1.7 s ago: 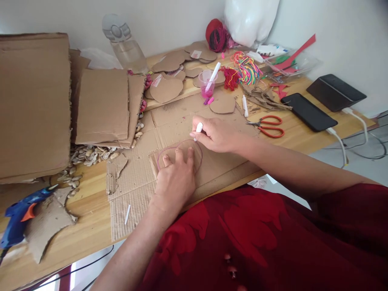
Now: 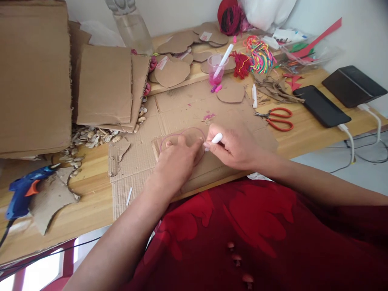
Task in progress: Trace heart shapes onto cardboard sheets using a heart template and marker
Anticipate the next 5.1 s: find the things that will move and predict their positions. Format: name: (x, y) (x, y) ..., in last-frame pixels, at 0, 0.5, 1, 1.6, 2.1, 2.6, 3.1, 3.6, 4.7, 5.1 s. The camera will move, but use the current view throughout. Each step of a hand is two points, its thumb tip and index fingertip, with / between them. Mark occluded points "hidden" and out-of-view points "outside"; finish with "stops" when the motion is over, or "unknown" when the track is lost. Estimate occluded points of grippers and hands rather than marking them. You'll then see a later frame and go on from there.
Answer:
white marker: (214, 141) (214, 142) (216, 146) (224, 134) (203, 138) (200, 141) (199, 140) (231, 131) (215, 150) (215, 147)
right hand: (207, 143)/(213, 145) (206, 145)/(213, 148) (207, 149)/(214, 152) (215, 134)/(216, 138) (197, 150)/(196, 140) (194, 157)/(194, 143) (194, 158)/(194, 144) (223, 131)/(216, 134) (203, 153)/(206, 156) (203, 149)/(207, 153)

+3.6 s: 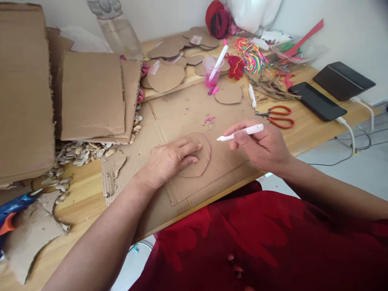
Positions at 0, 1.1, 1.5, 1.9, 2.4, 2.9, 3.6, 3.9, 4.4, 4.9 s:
white marker: (241, 133) (223, 155) (223, 152) (219, 166) (215, 171) (216, 170) (220, 164) (220, 163) (222, 134) (224, 142)
left hand: (197, 159)/(199, 148) (197, 161)/(200, 145) (198, 160)/(201, 145) (197, 160)/(200, 146) (198, 163)/(201, 146) (202, 169)/(201, 146) stops
right hand: (232, 134)/(224, 138) (211, 160)/(214, 163) (211, 156)/(214, 159) (206, 170)/(208, 173) (203, 174)/(207, 176) (203, 176)/(206, 179) (207, 168)/(211, 172) (209, 167)/(212, 170) (212, 140)/(214, 141) (214, 150)/(217, 154)

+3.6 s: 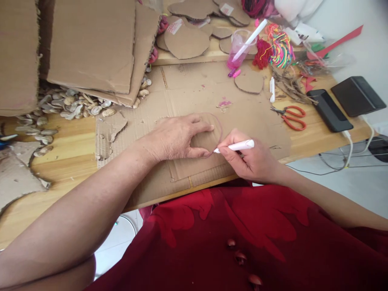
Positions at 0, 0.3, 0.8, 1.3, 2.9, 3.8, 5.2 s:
white marker: (235, 147) (235, 146) (241, 118) (243, 126) (195, 151) (206, 160) (212, 157)
left hand: (210, 152)/(212, 128) (209, 152)/(211, 127) (208, 152)/(210, 128) (209, 152)/(211, 128) (201, 134)/(208, 135) (200, 141)/(215, 131) (200, 141)/(214, 130)
right hand: (221, 149)/(222, 154) (223, 148)/(223, 153) (229, 122)/(230, 125) (231, 132)/(232, 138) (182, 157)/(190, 161) (192, 164)/(197, 166) (199, 161)/(205, 165)

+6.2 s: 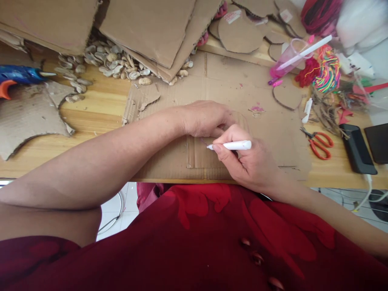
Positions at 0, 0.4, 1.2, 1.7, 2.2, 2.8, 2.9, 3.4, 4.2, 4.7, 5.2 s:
white marker: (230, 146) (248, 154) (287, 131) (286, 132) (309, 131) (297, 134) (295, 133) (327, 131) (311, 136) stops
cardboard heart template: (214, 134) (214, 134) (214, 134) (214, 131) (213, 115) (214, 106) (215, 106) (275, 132) (260, 146) stops
rectangular cardboard sheet: (237, 141) (237, 141) (237, 141) (237, 141) (233, 143) (223, 144) (222, 143) (233, 144) (237, 143) stops
left hand: (232, 132)/(231, 134) (225, 138)/(239, 130) (223, 123)/(218, 109) (206, 138)/(209, 111) (218, 100)/(210, 97) (211, 83)/(210, 79) (213, 84)/(212, 79) (270, 161)/(275, 166) (252, 167)/(267, 139) (249, 166)/(268, 138) (229, 163)/(240, 154)
right hand: (216, 146)/(220, 155) (235, 157)/(238, 162) (270, 136)/(267, 129) (272, 136)/(269, 131) (289, 137)/(292, 127) (275, 142)/(278, 131) (276, 141)/(280, 130) (314, 131)/(304, 127) (291, 141)/(291, 136) (292, 141)/(289, 137) (288, 142)/(287, 136)

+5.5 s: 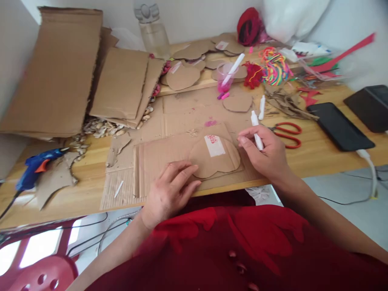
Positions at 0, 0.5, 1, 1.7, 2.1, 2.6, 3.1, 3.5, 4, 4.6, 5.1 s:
white marker: (257, 131) (260, 132) (263, 133) (266, 142) stops
left hand: (196, 181)/(197, 168) (200, 179)/(202, 163) (201, 177)/(203, 160) (202, 177)/(203, 163) (205, 176)/(207, 163) (207, 175)/(207, 163) (209, 176)/(208, 163) (210, 177)/(209, 163) (205, 177)/(213, 164) (190, 166)/(207, 158) (203, 177)/(209, 167)
right hand: (241, 140)/(240, 138) (246, 140)/(243, 138) (250, 141)/(246, 142) (250, 150)/(247, 149) (251, 149)/(248, 148) (250, 150)/(247, 149) (250, 150)/(247, 149) (248, 150)/(245, 149) (245, 152)/(243, 149) (246, 153)/(243, 153) (248, 150)/(246, 151)

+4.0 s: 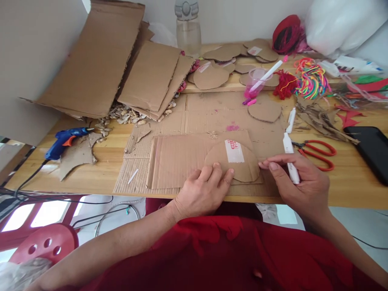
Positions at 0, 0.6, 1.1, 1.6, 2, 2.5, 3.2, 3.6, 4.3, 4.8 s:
white marker: (291, 158) (290, 158) (294, 158) (292, 160) (291, 159) (295, 159) (293, 159) (294, 160) (292, 158) (301, 158)
left hand: (220, 182)/(230, 171) (207, 168)/(226, 163) (218, 182)/(226, 173) (218, 182)/(225, 173) (215, 183)/(224, 173) (212, 184)/(224, 173) (210, 182)/(223, 173) (210, 181)/(223, 173) (210, 183)/(224, 173) (207, 181)/(225, 174)
right hand: (269, 164)/(267, 161) (269, 165)/(266, 164) (273, 163)/(270, 164) (270, 166)/(268, 165) (268, 165)/(266, 163) (270, 164)/(269, 161) (269, 165)/(266, 161) (270, 165)/(267, 162) (271, 164)/(268, 163) (278, 163)/(275, 162)

